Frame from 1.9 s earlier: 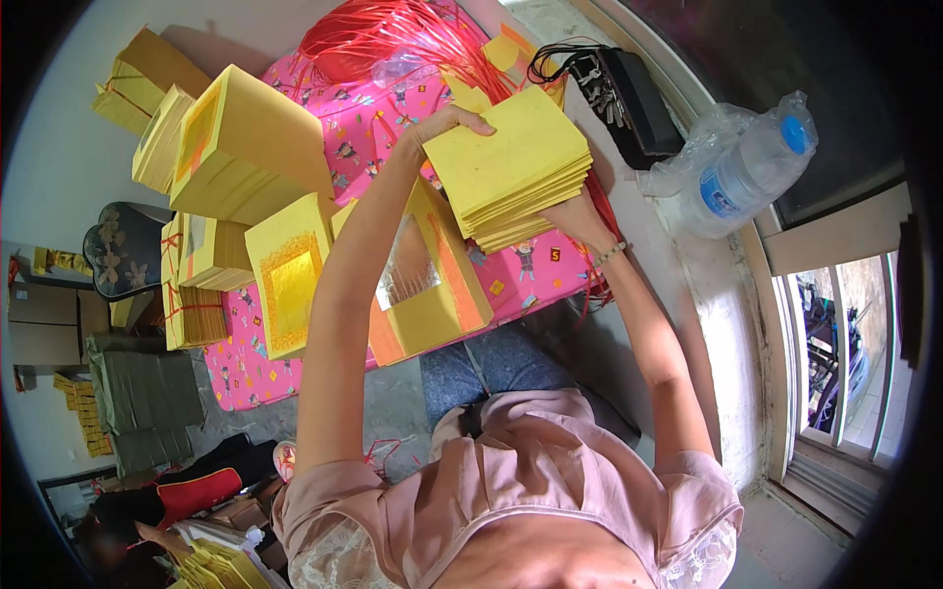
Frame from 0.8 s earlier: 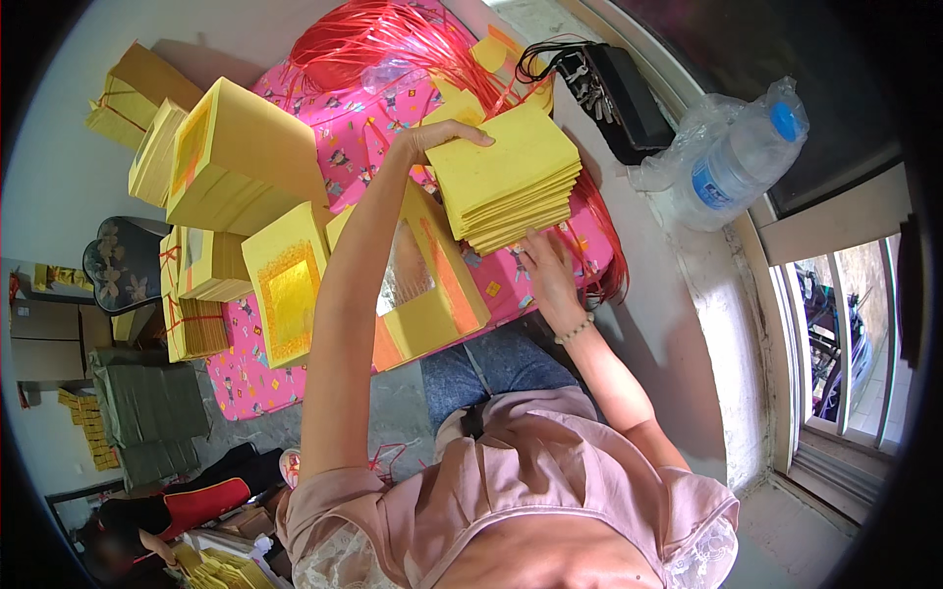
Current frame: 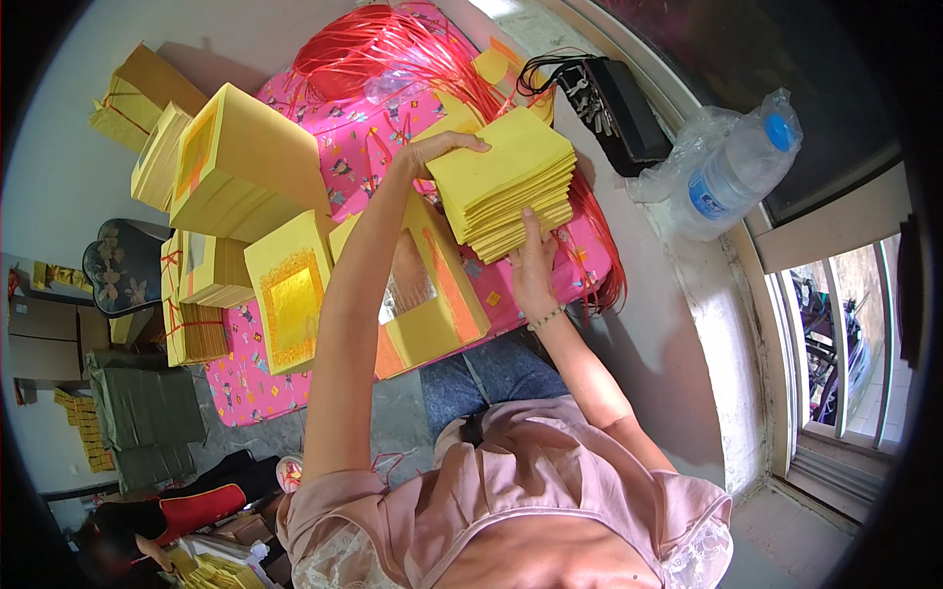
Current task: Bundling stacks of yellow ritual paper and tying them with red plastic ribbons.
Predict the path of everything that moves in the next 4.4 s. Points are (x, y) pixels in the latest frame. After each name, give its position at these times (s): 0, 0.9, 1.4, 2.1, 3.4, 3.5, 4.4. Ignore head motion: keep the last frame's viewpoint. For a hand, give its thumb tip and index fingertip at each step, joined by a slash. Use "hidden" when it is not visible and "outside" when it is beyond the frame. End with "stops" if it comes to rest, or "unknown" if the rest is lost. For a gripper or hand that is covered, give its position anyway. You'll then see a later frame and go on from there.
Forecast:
stack of plain yellow ritual paper: (502, 180) (373, 229) (333, 255) (363, 246) (365, 240) stops
left hand: (488, 147)/(495, 157) (359, 275)/(351, 231) (306, 294)/(313, 264) (291, 259)/(328, 243) (298, 278)/(334, 240) unknown
right hand: (527, 211)/(536, 213) (437, 213)/(425, 151) (398, 223)/(389, 190) (432, 218)/(434, 192) (420, 212)/(412, 168) (422, 213)/(411, 172) (477, 341)/(465, 342)

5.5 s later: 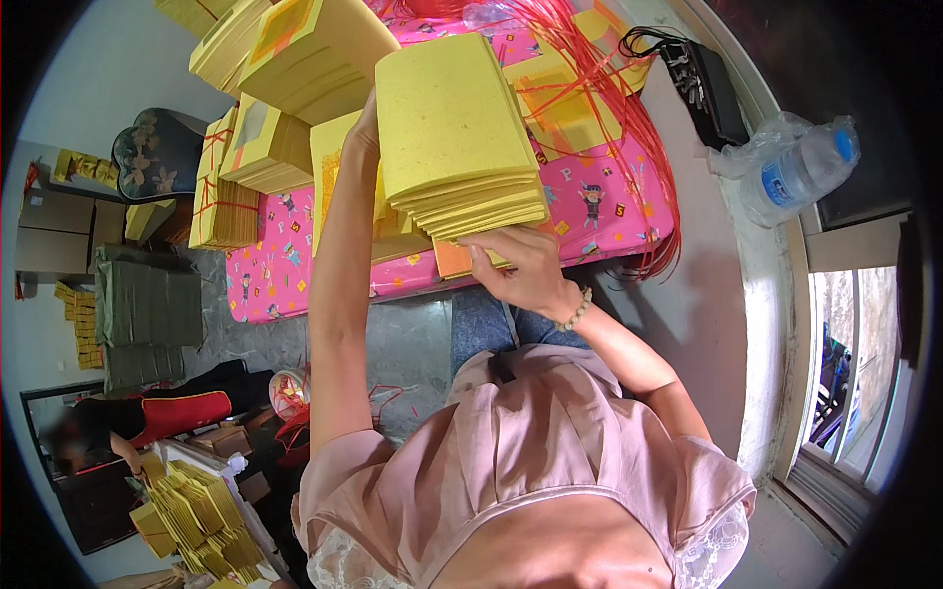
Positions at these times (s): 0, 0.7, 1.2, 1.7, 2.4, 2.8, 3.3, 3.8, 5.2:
left hand: (409, 62)/(436, 71) (418, 63)/(440, 72) (374, 44)/(428, 50) (375, 47)/(434, 53) (380, 45)/(439, 53) (382, 41)/(438, 54) (383, 41)/(435, 55) (386, 36)/(438, 51) (378, 132)/(420, 112)
right hand: (475, 248)/(468, 241) (480, 239)/(474, 234) (474, 236)/(466, 231) (466, 250)/(457, 244) (481, 243)/(475, 240) (493, 227)/(483, 229) (496, 217)/(484, 224) unknown

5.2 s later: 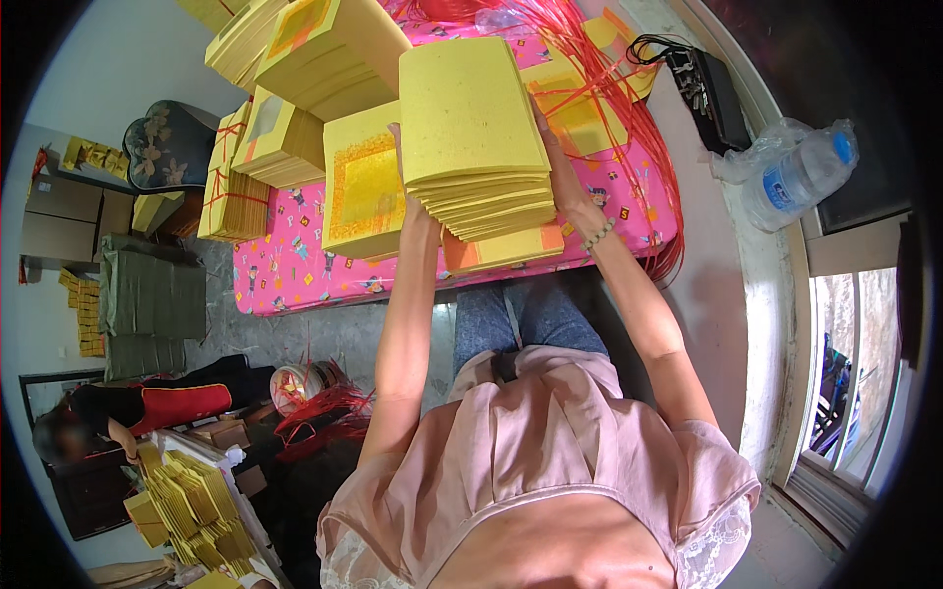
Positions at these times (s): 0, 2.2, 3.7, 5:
red plastic ribbon strand: hidden (523, 13) (410, 14) (466, 132)
left hand: (391, 129)/(431, 111) outside/(533, 18) outside (361, 117)/(386, 120)
right hand: (540, 119)/(529, 94) (544, 42)/(547, 31) outside (547, 82)/(541, 104)

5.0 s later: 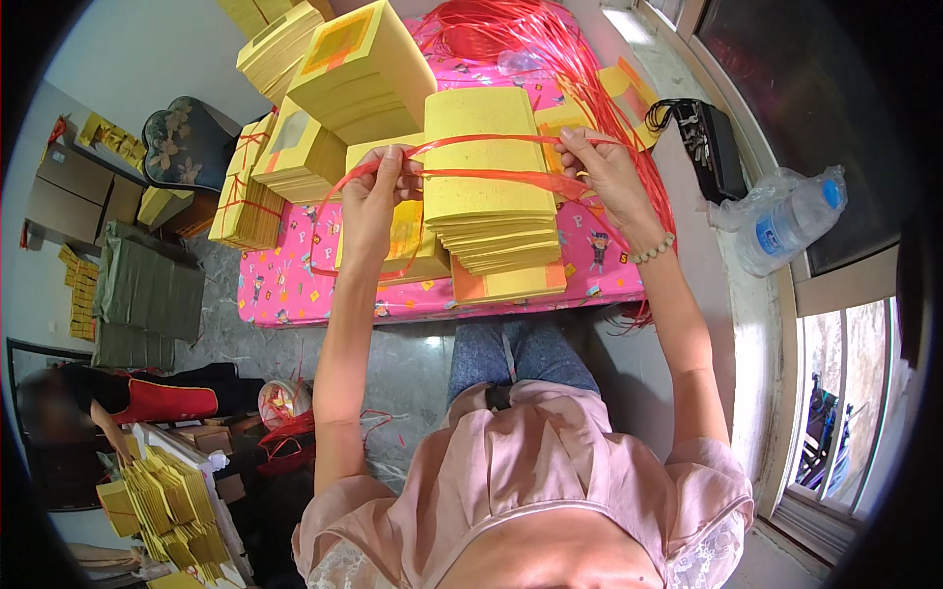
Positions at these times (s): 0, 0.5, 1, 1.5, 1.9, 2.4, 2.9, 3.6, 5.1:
stack of plain yellow ritual paper: (488, 174) (488, 174) (489, 181) (490, 181) (492, 181) (495, 179) (492, 177) (469, 151) (505, 189)
red plastic ribbon strand: (486, 172) (492, 183) (479, 185) (480, 188) (482, 187) (486, 183) (485, 182) (467, 149) (444, 230)
left hand: (391, 146)/(413, 152) (415, 171)/(430, 179) (439, 190)/(443, 190) (442, 187)/(441, 180) (445, 181)/(445, 175) (455, 175)/(455, 169) (452, 173)/(454, 165) (427, 142)/(433, 131) (453, 199)/(466, 185)
right hand: (564, 131)/(556, 151) (564, 163)/(555, 183) (547, 183)/(541, 194) (543, 185)/(539, 199) (542, 184)/(541, 198) (548, 179)/(540, 197) (546, 180)/(538, 193) (554, 128)/(543, 134) (520, 116)/(521, 126)

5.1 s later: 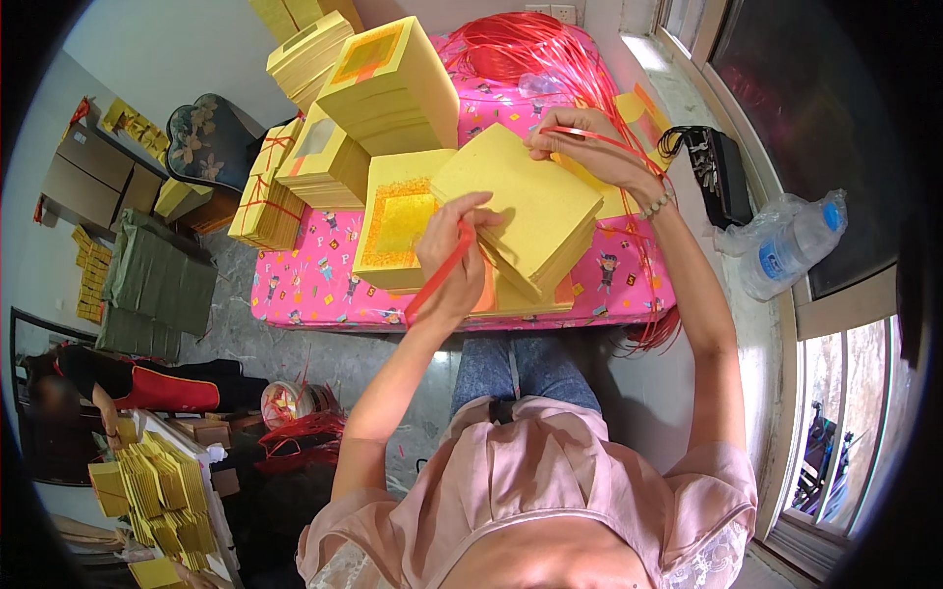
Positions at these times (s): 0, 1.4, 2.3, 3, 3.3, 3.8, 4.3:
red plastic ribbon strand: (460, 243) (540, 161) (513, 181) (509, 187) (509, 184) (512, 191) (497, 194)
left hand: (470, 214)/(482, 201) (524, 153)/(515, 154) (492, 188)/(504, 178) (480, 196)/(486, 195) (473, 194)/(480, 193) (472, 192)/(480, 192) (454, 175)/(466, 176)
right hand: (536, 139)/(536, 148) (514, 138)/(509, 121) (550, 137)/(546, 141) (561, 140)/(551, 147) (597, 142)/(585, 146) (631, 248)/(616, 250) (578, 279)/(574, 289)

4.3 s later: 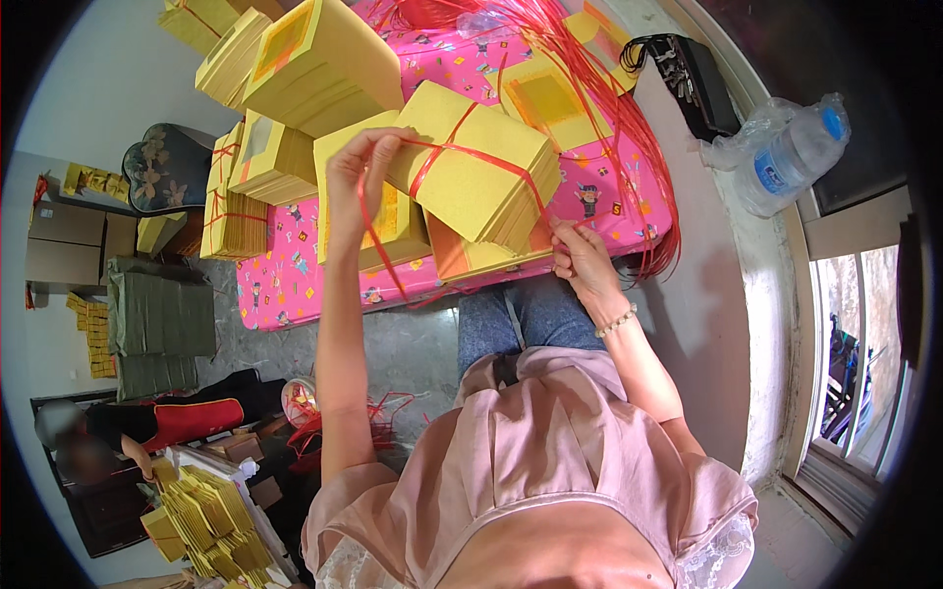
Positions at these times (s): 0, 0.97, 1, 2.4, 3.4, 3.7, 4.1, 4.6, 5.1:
stack of plain yellow ritual paper: (474, 162) (456, 179) (457, 179) (472, 156) stops
red plastic ribbon strand: (446, 146) (410, 177) (402, 187) (467, 142) (475, 117) (485, 106) (477, 122) (504, 139) (496, 112)
left hand: (393, 137)/(407, 135) (394, 126)/(400, 127) (391, 124)/(397, 124) (358, 101)/(374, 91) (504, 70)/(514, 78) (527, 68)/(535, 80) (527, 77)/(530, 78) (511, 91)/(531, 75) (506, 104)/(512, 95)
right hand: (557, 218)/(555, 230) (550, 199)/(554, 199) (553, 193)/(556, 193) (535, 53)/(521, 49) (497, 59)/(498, 55) (503, 54)/(506, 49) (537, 97)/(551, 91) (522, 61)/(526, 84) (549, 90)/(584, 87)

